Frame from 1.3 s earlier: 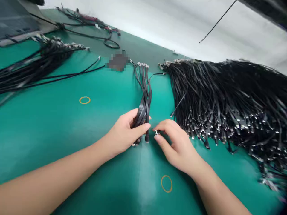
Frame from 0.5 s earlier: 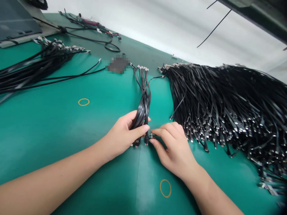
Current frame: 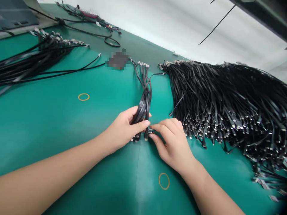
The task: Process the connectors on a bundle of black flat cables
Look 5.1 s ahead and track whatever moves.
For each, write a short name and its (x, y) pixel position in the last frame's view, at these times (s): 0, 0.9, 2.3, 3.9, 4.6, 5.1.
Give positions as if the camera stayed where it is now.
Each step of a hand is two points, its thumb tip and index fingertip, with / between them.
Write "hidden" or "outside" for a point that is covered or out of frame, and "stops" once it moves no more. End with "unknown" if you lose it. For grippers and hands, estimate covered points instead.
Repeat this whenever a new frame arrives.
bundle of black flat cables: (144, 103) (145, 103) (134, 99) (122, 92) (121, 94) (136, 104)
small metal nail clipper: (151, 130) (152, 131) (180, 123) hidden hidden (156, 119)
single black flat cable: hidden hidden hidden hidden (164, 100) (169, 91)
left hand: (152, 123)/(150, 116) (153, 124)/(150, 118) (142, 108)/(136, 119) (125, 101)/(131, 109) (129, 101)/(132, 110) (146, 120)/(145, 119)
right hand: (151, 135)/(151, 130) (153, 132)/(152, 130) (178, 126)/(174, 120) unknown

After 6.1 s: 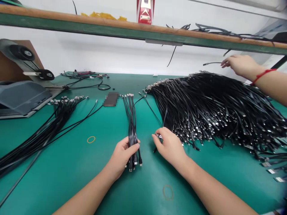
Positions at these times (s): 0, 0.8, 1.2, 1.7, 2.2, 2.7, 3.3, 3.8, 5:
bundle of black flat cables: (132, 130) (131, 132) (131, 131) (123, 128) (132, 131) (130, 132) (129, 131) (128, 132) (130, 134)
small metal nail clipper: (159, 137) (152, 148) (150, 152) (161, 134) (148, 152) (150, 149) (148, 154) (149, 151) (146, 144)
single black flat cable: (155, 116) (140, 125) stops
left hand: (141, 144)/(139, 143) (140, 142)/(139, 140) (140, 141)/(139, 140) (129, 134)/(128, 141) (143, 144)/(139, 146) (139, 140)/(138, 146) (138, 139)/(136, 142) (136, 137)/(134, 145) (141, 142)/(138, 139)
right hand: (154, 136)/(155, 138) (145, 148)/(142, 151) (141, 159)/(141, 157) (153, 134)/(154, 133) (137, 159)/(141, 152) (140, 157)/(143, 150) (137, 161)/(140, 154) (139, 158)/(142, 151) (150, 146)/(145, 141)

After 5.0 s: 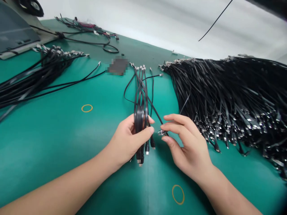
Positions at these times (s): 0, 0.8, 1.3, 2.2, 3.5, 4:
bundle of black flat cables: (141, 113) (140, 113) (141, 112) (134, 112) (140, 111) (139, 112)
small metal nail clipper: (162, 133) (158, 139) (157, 140) (159, 158) (157, 141) (157, 157)
left hand: (155, 128)/(152, 124) (154, 129)/(152, 124) (155, 130)/(151, 125) (146, 115)/(145, 128) (154, 125)/(149, 127) (155, 126)/(152, 124)
right hand: (167, 136)/(162, 128) (161, 140)/(155, 135) (163, 139)/(157, 139) (161, 165)/(156, 158) (161, 142)/(155, 140) (158, 162)/(150, 159)

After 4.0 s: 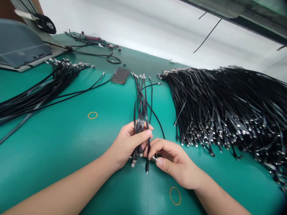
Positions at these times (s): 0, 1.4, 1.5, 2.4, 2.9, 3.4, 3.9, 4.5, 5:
bundle of black flat cables: (140, 118) (140, 117) (141, 118) (142, 117) (143, 118) (144, 118) (146, 116) (148, 119) (148, 120)
small metal nail clipper: (156, 158) (154, 161) (154, 162) (160, 148) (156, 159) (149, 162) (160, 145) (173, 127) (180, 125)
left hand: (154, 130)/(151, 129) (150, 128)/(150, 127) (149, 128)/(150, 127) (152, 128)/(149, 133) (147, 123)/(152, 130) (146, 123)/(151, 123) (151, 129)/(151, 123) (159, 142)/(151, 139) (154, 135)/(150, 140)
right hand: (156, 162)/(150, 159) (155, 166)/(149, 163) (155, 167)/(149, 163) (161, 151)/(156, 147) (156, 163)/(150, 160) (150, 165)/(145, 162) (161, 147)/(154, 143) (172, 129)/(170, 126) (181, 127)/(178, 122)

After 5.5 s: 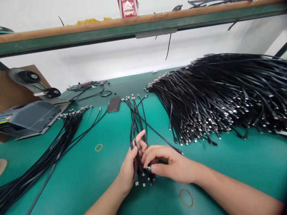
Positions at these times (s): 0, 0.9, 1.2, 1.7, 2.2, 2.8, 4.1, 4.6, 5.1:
small metal nail clipper: (149, 168) (152, 146) (156, 139) (158, 137) (147, 170) (153, 151) (164, 147) (158, 154) (176, 143)
left hand: (138, 143)/(144, 132) (152, 150)/(150, 154) (153, 149)/(151, 153) (142, 144)/(147, 155) (139, 144)/(151, 149) (146, 145)/(147, 150) (144, 144)/(148, 148) (143, 143)/(145, 153) (135, 141)/(142, 152)
right hand: (150, 170)/(145, 171) (152, 146)/(148, 145) (156, 141)/(153, 139) (161, 140)/(156, 137) (147, 172)/(143, 172) (152, 152)/(150, 151) (150, 147)/(156, 152) (147, 160)/(149, 159) (164, 140)/(163, 139)

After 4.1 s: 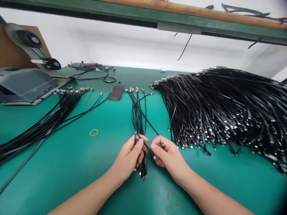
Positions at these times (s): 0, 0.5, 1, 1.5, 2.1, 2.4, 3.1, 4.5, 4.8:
bundle of black flat cables: (139, 130) (136, 131) (137, 132) (136, 131) (135, 133) (131, 133) (130, 134) stops
small metal nail clipper: (164, 146) (157, 151) (177, 144) (157, 168) (157, 140) (150, 150) (147, 150) (156, 145) (155, 145)
left hand: (143, 139)/(146, 144) (143, 138)/(142, 148) (135, 134)/(139, 146) (137, 136)/(143, 142) (143, 138)/(139, 150) (140, 136)/(136, 152) (141, 137)/(135, 152) (134, 134)/(133, 155) (127, 130)/(131, 135)
right hand: (151, 143)/(154, 150) (145, 156)/(146, 155) (166, 139)/(164, 138) (139, 169)/(144, 172) (155, 143)/(154, 138) (154, 150)/(147, 147) (150, 151)/(146, 145) (160, 144)/(157, 137) (157, 142)/(157, 142)

